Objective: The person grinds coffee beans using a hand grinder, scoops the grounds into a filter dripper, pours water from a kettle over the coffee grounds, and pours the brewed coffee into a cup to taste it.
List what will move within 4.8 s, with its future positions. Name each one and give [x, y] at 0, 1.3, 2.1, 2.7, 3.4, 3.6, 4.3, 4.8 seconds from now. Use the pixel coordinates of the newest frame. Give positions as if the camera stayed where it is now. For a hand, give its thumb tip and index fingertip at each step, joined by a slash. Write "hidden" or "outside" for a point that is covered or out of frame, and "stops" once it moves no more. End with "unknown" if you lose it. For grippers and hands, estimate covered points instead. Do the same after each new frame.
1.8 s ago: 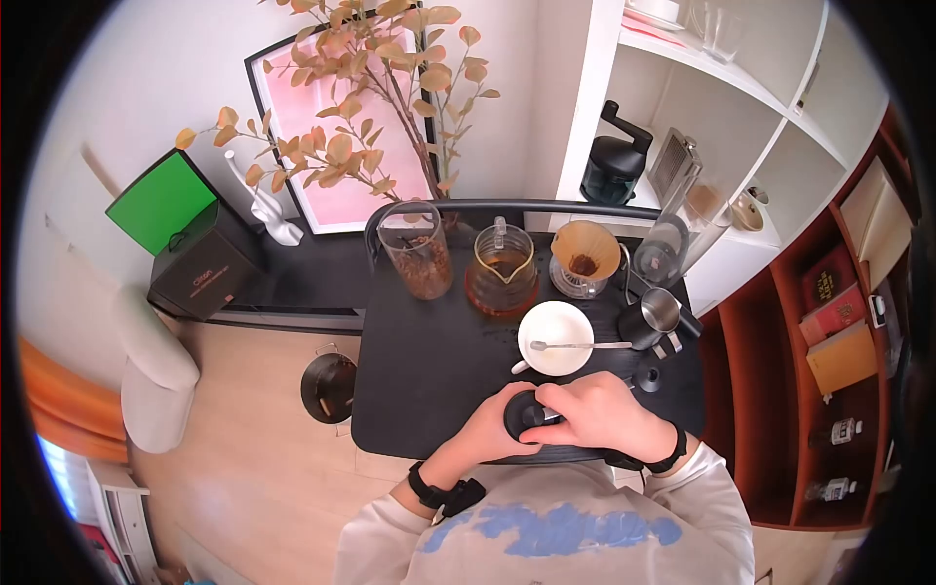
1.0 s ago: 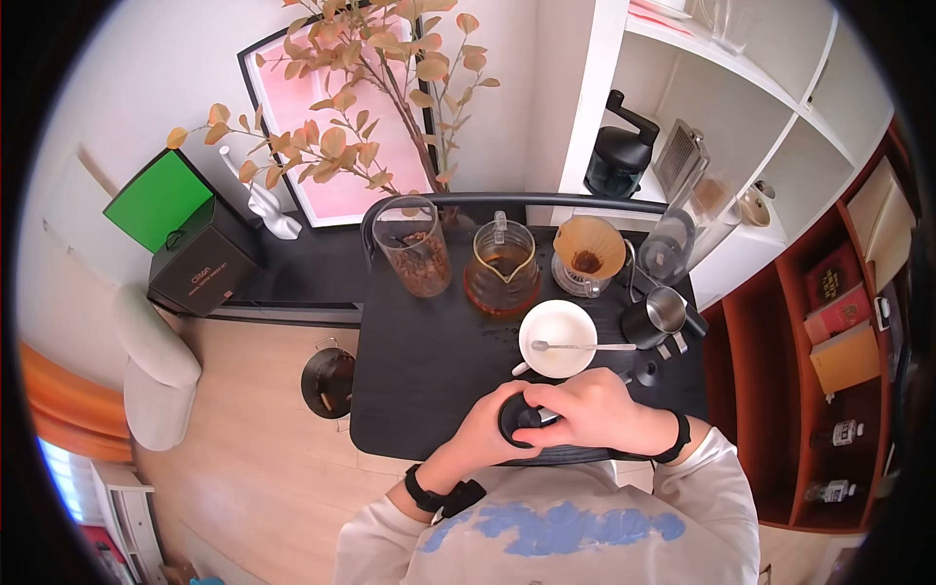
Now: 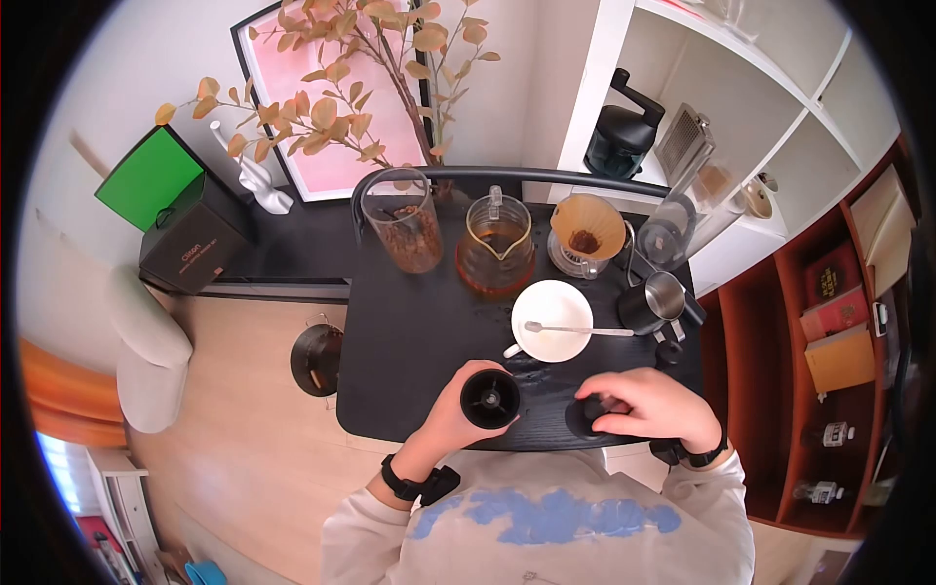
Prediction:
black grinder lid with metal crank handle: [594, 411] [559, 385] stops
long-handled black coffee scoop: hidden hidden [434, 168] [549, 382] [552, 298] [436, 191] [423, 196] [423, 196]
right hand: [593, 432]/[585, 394] [382, 216]/[379, 192] [436, 120]/[439, 144] [583, 393]/[579, 377] [563, 326]/[565, 304] [451, 197]/[446, 185] [578, 417]/[565, 396] [573, 406]/[571, 392]

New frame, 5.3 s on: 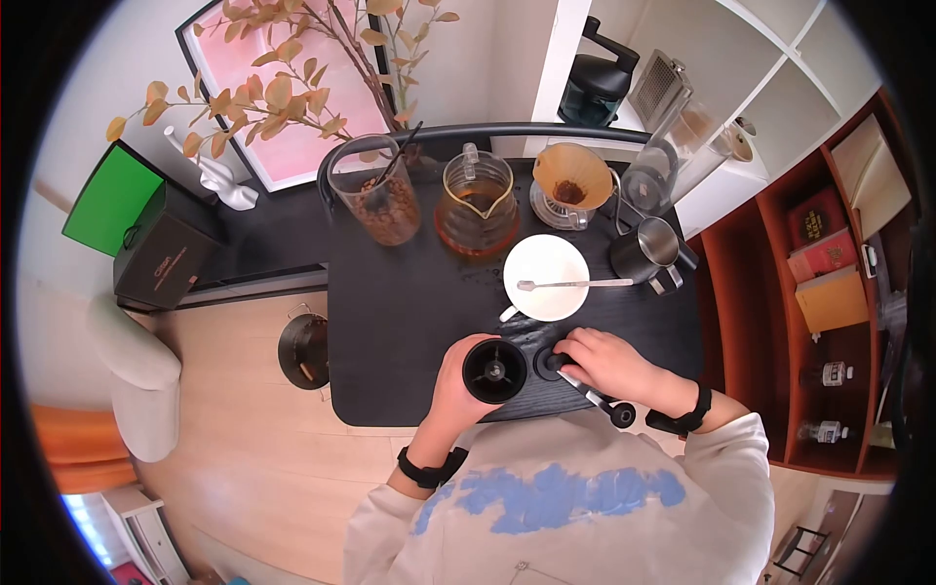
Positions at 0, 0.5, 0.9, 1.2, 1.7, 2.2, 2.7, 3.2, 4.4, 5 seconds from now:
black hand grinder body: [494, 371] [497, 371] [498, 369] [487, 372] [473, 371] [485, 369] [494, 365] [494, 394] [491, 373] [491, 380]
black grinder lid with metal crank handle: [562, 371] [557, 360] [567, 382] [498, 370] [491, 367] [503, 367] [509, 360] [511, 386] [503, 363] [508, 374]
left hand: [508, 384]/[493, 347] [508, 384]/[493, 347] [516, 385]/[494, 343] [520, 390]/[493, 341] [475, 389]/[483, 319] [490, 380]/[503, 334] [528, 386]/[503, 328] [515, 425]/[518, 350] [524, 400]/[507, 338] [525, 392]/[500, 349]
right hand: [566, 375]/[563, 351] [572, 383]/[557, 348] [567, 432]/[530, 354] [505, 407]/[485, 361] [501, 400]/[482, 361] [499, 395]/[491, 336] [509, 388]/[549, 355] [518, 411]/[540, 365] [517, 386]/[539, 339] [510, 397]/[550, 363]

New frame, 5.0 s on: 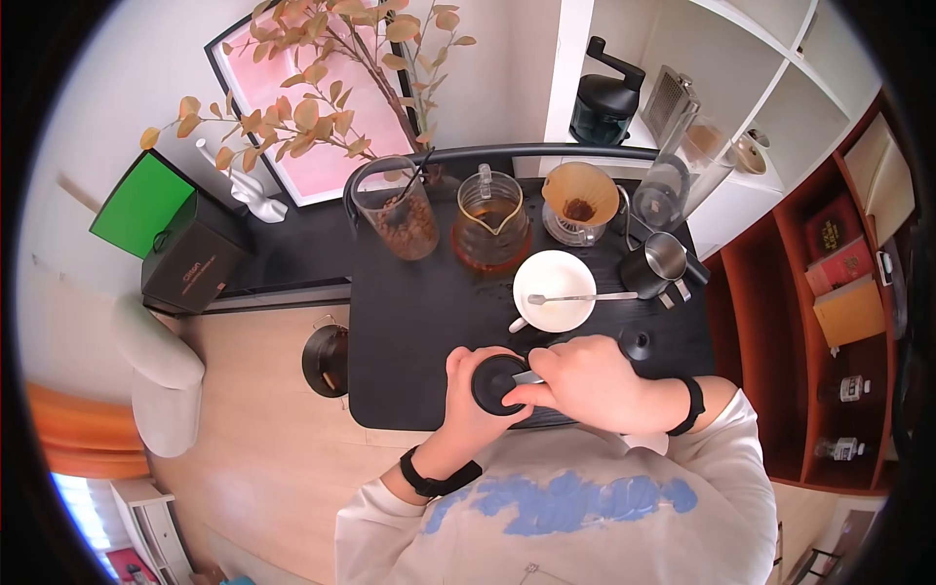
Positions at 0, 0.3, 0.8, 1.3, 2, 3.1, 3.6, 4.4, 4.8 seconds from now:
black hand grinder body: [497, 386] [501, 401] [496, 392] [495, 395] [496, 391] [462, 358] [450, 350] [460, 370] [457, 355]
black grinder lid with metal crank handle: [512, 380] [514, 389] [509, 383] [510, 385] [507, 377] [483, 356] [465, 361] [478, 360] [476, 347]
left hand: [530, 399]/[505, 356] [521, 430]/[520, 362] [529, 410]/[510, 361] [521, 415]/[508, 359] [533, 407]/[504, 362] [495, 368]/[455, 330] [489, 353]/[445, 321] [493, 382]/[464, 338] [491, 361]/[453, 323]
right hand: [511, 400]/[552, 371] [525, 414]/[543, 365] [511, 410]/[550, 377] [512, 403]/[539, 361] [508, 405]/[551, 370] [579, 373]/[586, 362] [541, 430]/[558, 413] [555, 315]/[568, 298] [570, 325]/[579, 315]

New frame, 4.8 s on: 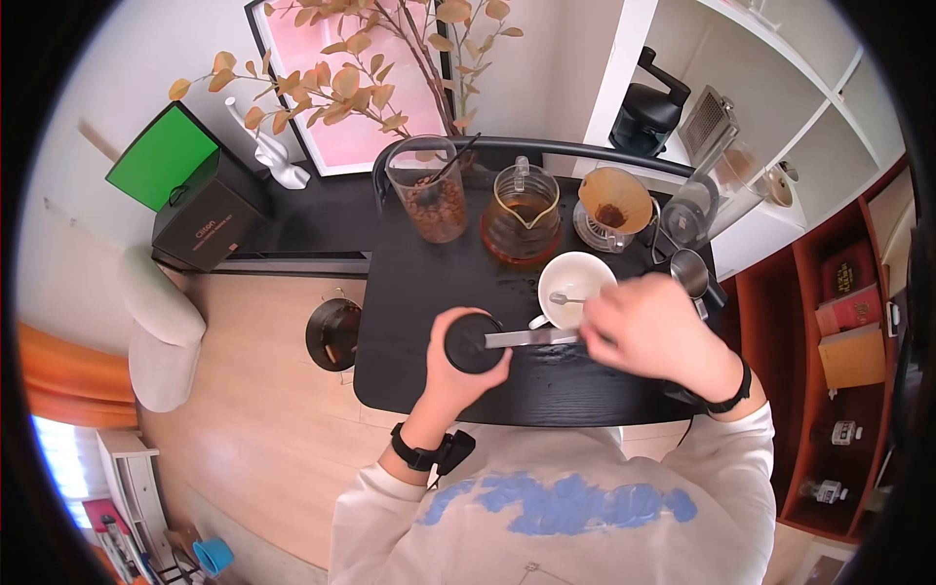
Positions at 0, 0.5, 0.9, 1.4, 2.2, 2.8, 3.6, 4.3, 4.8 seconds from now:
black hand grinder body: [475, 345] [469, 330] [478, 333] [480, 336] [489, 348] [497, 357] [485, 355] [468, 333] [459, 329]
black grinder lid with metal crank handle: [499, 339] [480, 345] [479, 352] [480, 353] [489, 342] [495, 335] [496, 332] [490, 323] [482, 323]
left hand: [509, 355]/[475, 312] [498, 333]/[461, 302] [517, 340]/[473, 304] [508, 343]/[475, 307] [531, 367]/[509, 323] [523, 379]/[501, 322] [509, 386]/[505, 328] [497, 339]/[459, 301] [496, 332]/[454, 298]
right hand: [595, 329]/[606, 320] [525, 452]/[552, 443] [461, 470]/[482, 467] [457, 457]/[462, 456] [367, 351]/[363, 339] [466, 231]/[470, 225] [527, 307]/[535, 247] [536, 326]/[593, 283] [546, 329]/[594, 316]

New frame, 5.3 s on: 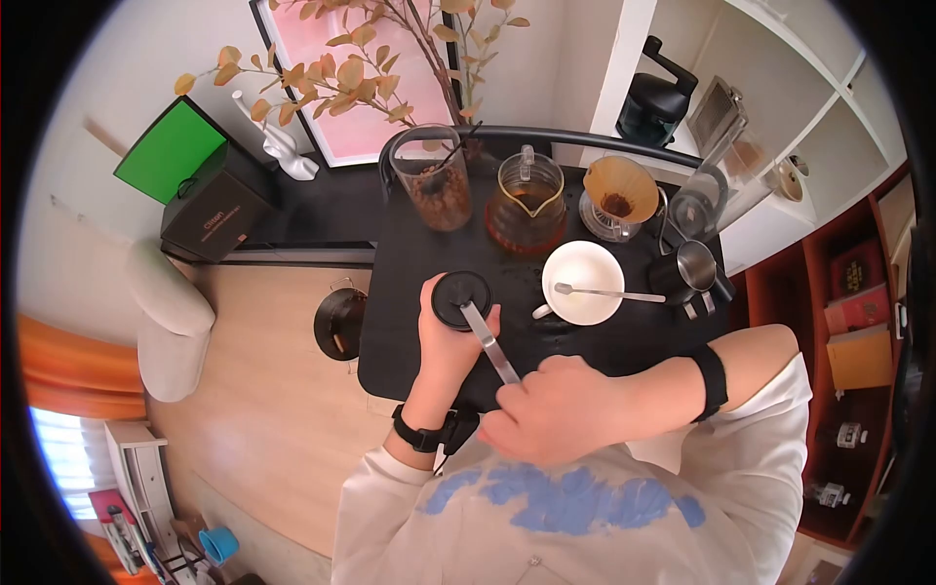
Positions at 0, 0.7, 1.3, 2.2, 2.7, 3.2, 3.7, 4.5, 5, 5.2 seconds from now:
black hand grinder body: [462, 303] [487, 319] [497, 318] [490, 339] [484, 346] [485, 347] [472, 327] [479, 306] [467, 308] [467, 307]
black grinder lid with metal crank handle: [474, 317] [482, 333] [480, 332] [494, 314] [497, 323] [504, 328] [495, 318] [484, 324] [464, 322] [469, 323]
left hand: [499, 309]/[453, 275] [512, 324]/[475, 289] [547, 349]/[516, 296] [520, 352]/[494, 301] [509, 371]/[504, 315] [508, 374]/[504, 316] [495, 350]/[479, 300] [508, 330]/[482, 277] [497, 331]/[473, 284] [494, 336]/[480, 284]
right hand: [507, 425]/[523, 415] [464, 442]/[451, 442] [385, 404]/[383, 393] [506, 210]/[506, 203] [541, 265]/[554, 228] [556, 303]/[574, 250] [556, 319]/[596, 280] [511, 447]/[520, 436] [462, 453]/[470, 442] [479, 437]/[482, 433]

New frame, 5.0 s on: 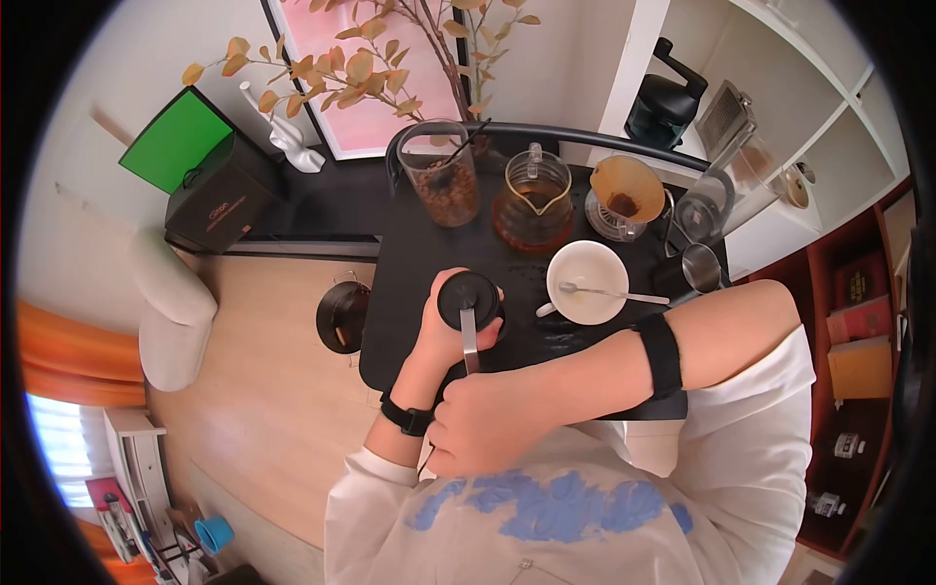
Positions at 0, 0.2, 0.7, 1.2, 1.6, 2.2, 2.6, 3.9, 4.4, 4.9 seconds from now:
black hand grinder body: [471, 304] [471, 304] [468, 306] [476, 309] [487, 304] hidden hidden [497, 350] [509, 355] [500, 354]
black grinder lid with metal crank handle: [468, 319] [473, 319] [463, 322] [463, 322] [486, 300] [440, 349] [446, 349] [479, 358] [495, 370] [485, 367]
left hand: [500, 329]/[477, 281] [498, 333]/[485, 280] [505, 312]/[465, 275] [508, 320]/[469, 277] [503, 308]/[470, 274] [531, 274]/[500, 237] [543, 287]/[515, 247] [527, 391]/[516, 339] [523, 391]/[498, 315] [515, 384]/[490, 325]
right hand: [462, 450]/[470, 439] [480, 434]/[482, 430] [445, 431]/[440, 431] [404, 425]/[402, 415] [454, 406]/[441, 377] [463, 350]/[468, 311] [462, 352]/[482, 314] [477, 383]/[485, 318] [484, 405]/[485, 324] [478, 394]/[484, 313]

